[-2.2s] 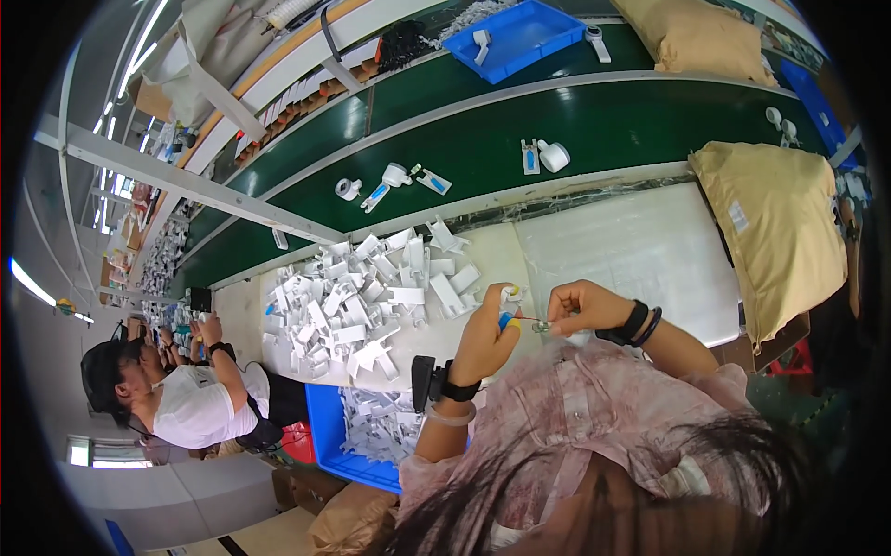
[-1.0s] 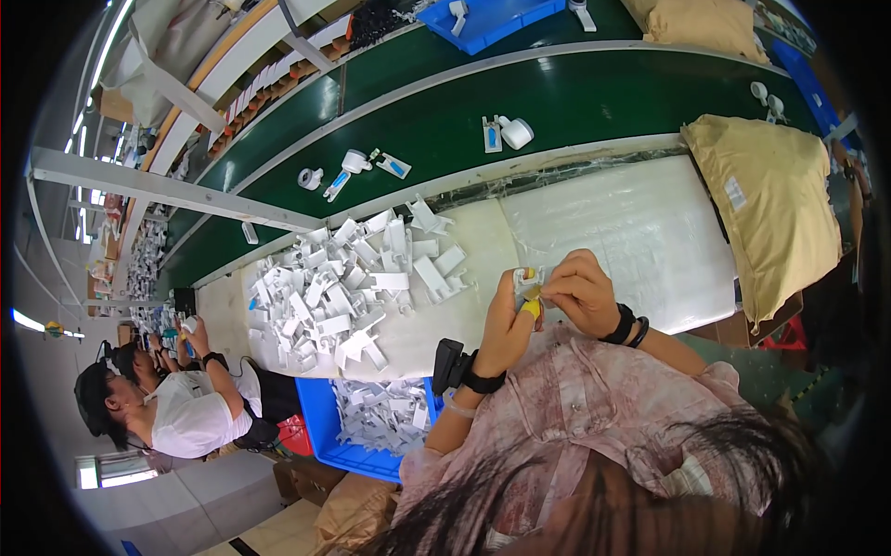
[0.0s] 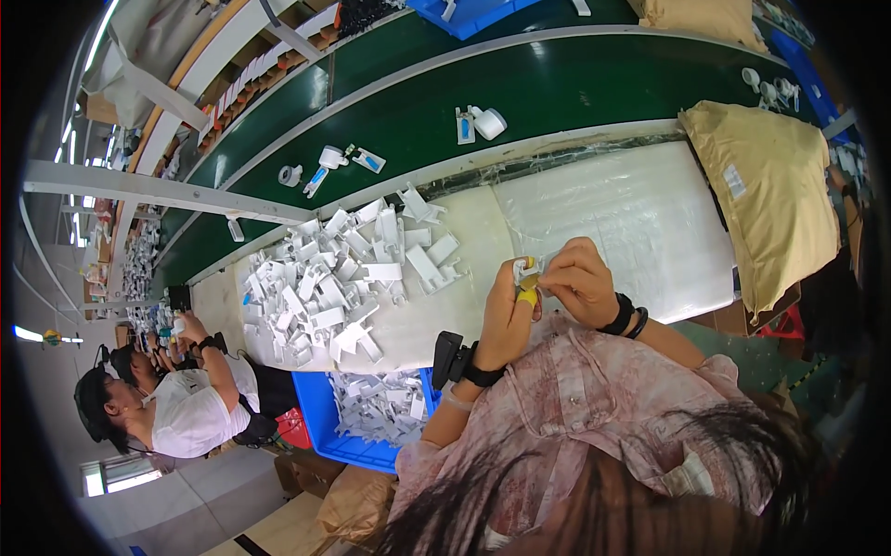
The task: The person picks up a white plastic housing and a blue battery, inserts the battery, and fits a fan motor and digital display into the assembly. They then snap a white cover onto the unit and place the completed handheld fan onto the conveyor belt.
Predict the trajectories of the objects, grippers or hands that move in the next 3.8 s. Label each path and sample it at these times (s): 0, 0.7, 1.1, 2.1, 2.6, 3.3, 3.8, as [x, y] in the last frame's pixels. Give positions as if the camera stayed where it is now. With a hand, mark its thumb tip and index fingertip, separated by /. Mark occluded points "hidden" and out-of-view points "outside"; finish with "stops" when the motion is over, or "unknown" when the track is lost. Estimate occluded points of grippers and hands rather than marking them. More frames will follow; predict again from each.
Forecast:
white handheld fan with cover: [529, 275] [530, 274] [508, 250] [520, 97] [513, 96] [490, 106] [490, 106]
white handheld fan with blue battery: [351, 157] [351, 157] [351, 157] [351, 157] [351, 157] [385, 147] [473, 242]
white handheld fan with blue battery: [302, 179] [302, 179] [302, 179] [272, 185] [309, 139] [331, 118] [331, 118]
left hand: [525, 293]/[532, 264] [533, 287]/[534, 263] [522, 275]/[527, 265] [300, 184]/[286, 191] [366, 137]/[361, 138] [368, 151]/[369, 141] [470, 236]/[472, 223]

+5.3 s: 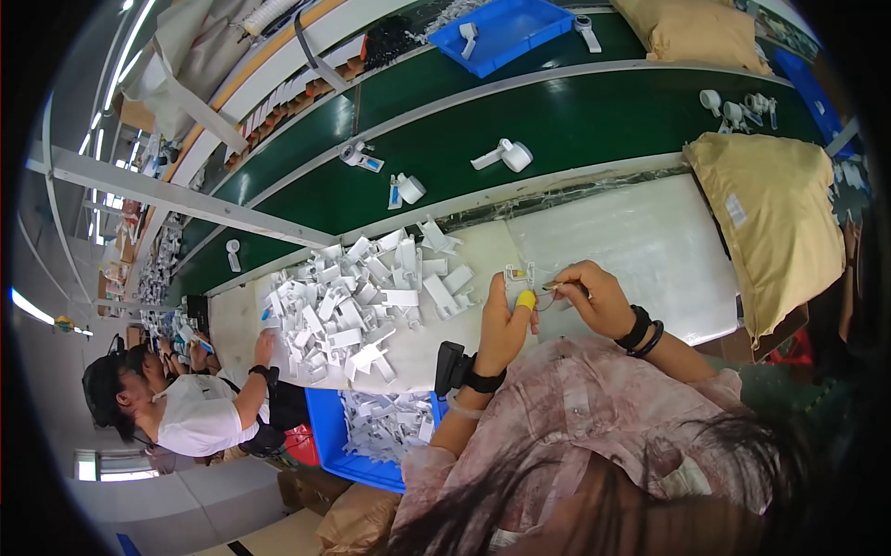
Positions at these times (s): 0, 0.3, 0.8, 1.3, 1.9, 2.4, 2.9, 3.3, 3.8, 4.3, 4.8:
white handheld fan with blue battery: [522, 289] [532, 292] [537, 295] [539, 295] [537, 295] [528, 289] [550, 209] [538, 138] [502, 137] stops
white handheld fan with blue battery: [361, 157] [361, 157] [361, 157] [361, 157] [361, 157] [361, 157] [361, 157] [361, 157] [289, 179] [336, 175] [482, 266]
left hand: [526, 298]/[525, 282] [537, 306]/[534, 286] [542, 314]/[537, 289] [543, 314]/[539, 290] [540, 303]/[540, 292] [528, 294]/[533, 290] [390, 238]/[391, 231] [342, 194]/[332, 199] [337, 185]/[329, 185] [355, 169]/[365, 174] [497, 264]/[501, 267]
right hand: [560, 292]/[558, 286] [559, 295]/[557, 291] [559, 300]/[559, 295] [556, 302]/[556, 294] [554, 301]/[555, 293] [549, 296]/[547, 289] [573, 200]/[574, 197] [576, 136]/[570, 130] [573, 194]/[565, 193] [531, 224]/[525, 216] [527, 289]/[519, 290]

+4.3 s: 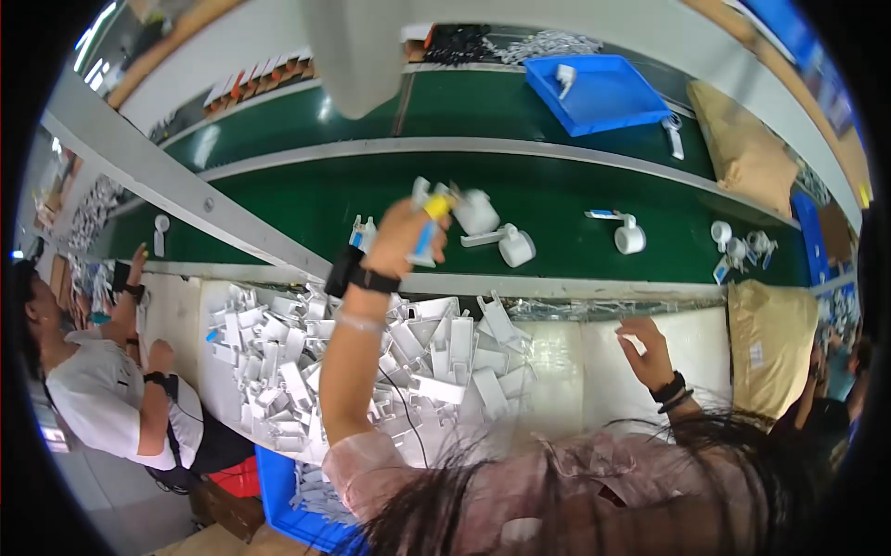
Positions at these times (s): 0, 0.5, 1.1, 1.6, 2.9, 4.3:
white handheld fan with cover: [508, 242] [508, 242] [508, 242] [508, 242] [508, 242] [391, 247]
white handheld fan with blue battery: [445, 218] [577, 375] [609, 403] [605, 403] [602, 407] [607, 265]
left hand: [437, 202]/[446, 214] [639, 411]/[631, 408] [647, 430]/[654, 412] [665, 438]/[671, 413] [669, 447]/[672, 424] [369, 245]/[371, 226]
right hand: [623, 342]/[622, 333] [638, 427]/[627, 425] [680, 420]/[684, 416] [680, 432]/[690, 429] [674, 440]/[684, 437] [621, 254]/[625, 254]

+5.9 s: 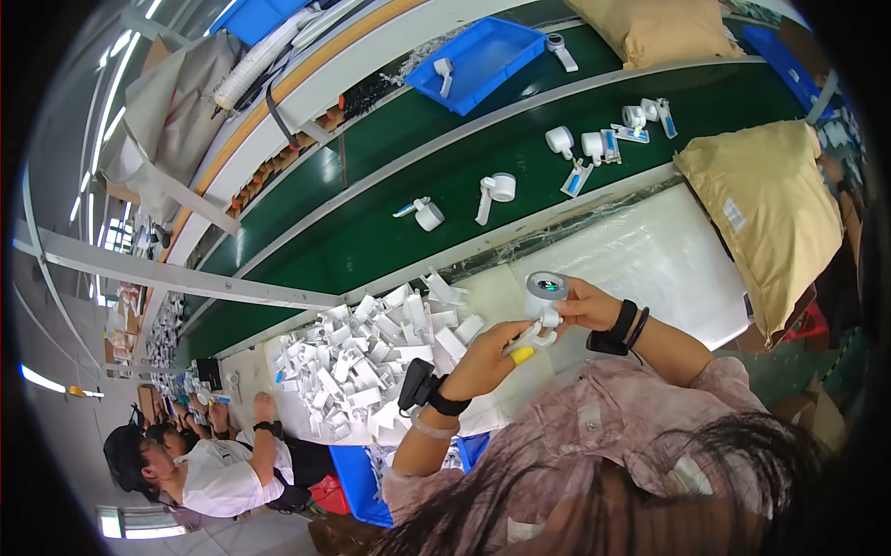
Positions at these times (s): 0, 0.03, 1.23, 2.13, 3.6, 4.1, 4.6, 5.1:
white handheld fan with blue battery: [544, 309] [550, 309] [580, 333] [581, 336] [571, 330] [572, 308] [592, 243] [644, 143]
white handheld fan with blue battery: [568, 157] [568, 157] [568, 157] [568, 157] [568, 157] [568, 157] [568, 157] [485, 159]
left hand: [524, 352]/[533, 324] [526, 353]/[535, 326] [548, 371]/[553, 347] [546, 375]/[552, 352] [542, 377]/[551, 355] [546, 352]/[545, 324] [559, 298]/[557, 276] [500, 224]/[478, 213]
right hand: [557, 300]/[531, 290] [560, 305]/[535, 286] [580, 336]/[561, 288] unknown

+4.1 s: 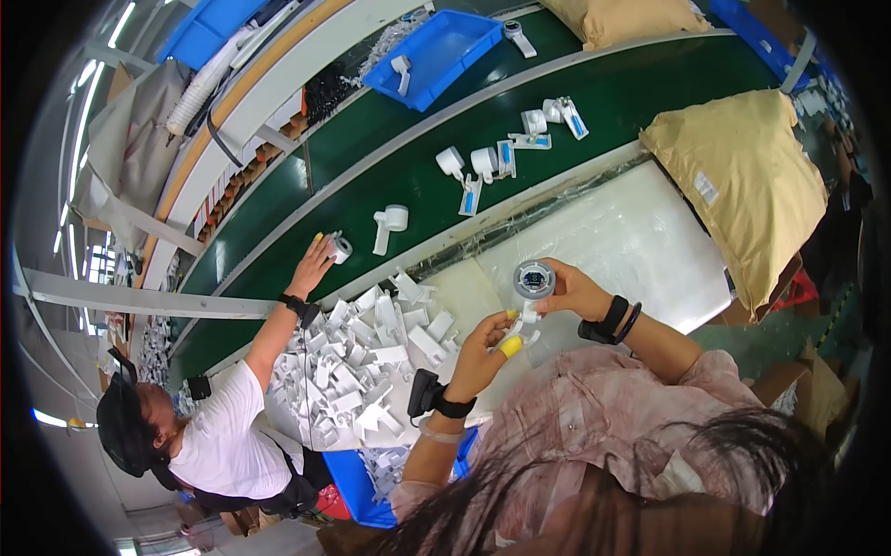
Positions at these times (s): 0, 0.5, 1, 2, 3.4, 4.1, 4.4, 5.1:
white handheld fan with blue battery: [530, 300] [554, 229] [602, 115] [533, 129] stops
white handheld fan with blue battery: [459, 177] [459, 177] [442, 176] [496, 316] [519, 339] [542, 335] stops
left hand: [516, 344]/[512, 315] [528, 287]/[524, 265] [465, 216]/[442, 207] [495, 344]/[511, 318] [518, 335]/[520, 316] [538, 338]/[539, 316] [542, 339]/[543, 316] [540, 330]/[539, 313]
right hand: [538, 311]/[523, 272] [564, 239]/[557, 220] [607, 114]/[611, 116] [524, 320]/[517, 312] [552, 318]/[559, 314] [558, 326]/[557, 322] stops

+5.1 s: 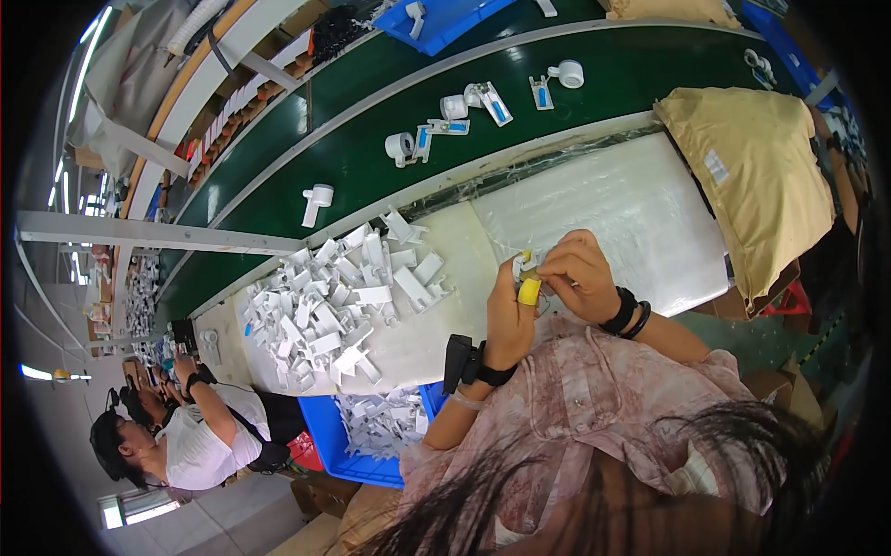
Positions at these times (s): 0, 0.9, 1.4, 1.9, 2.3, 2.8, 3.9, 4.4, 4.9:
white handheld fan with blue battery: [529, 270] [566, 145] [600, 72] [578, 72] stops
white handheld fan with blue battery: [411, 146] [411, 146] [384, 146] [426, 159] [475, 198] [517, 291] [486, 275] [498, 270] [504, 274]
left hand: [529, 278]/[530, 260] [428, 224]/[426, 210] [396, 186]/[391, 180] [421, 206]/[422, 205] [496, 237]/[500, 224] [503, 286]/[503, 232] [500, 265]/[501, 248] [521, 288]/[513, 254] [523, 292]/[519, 261]
right hand: [548, 277]/[546, 270] [589, 152]/[590, 151] [616, 81]/[615, 73] [516, 209]/[510, 202] [518, 235]/[511, 221] [532, 286]/[529, 290] [534, 265]/[532, 255] [537, 277]/[536, 271] [539, 278]/[537, 274]

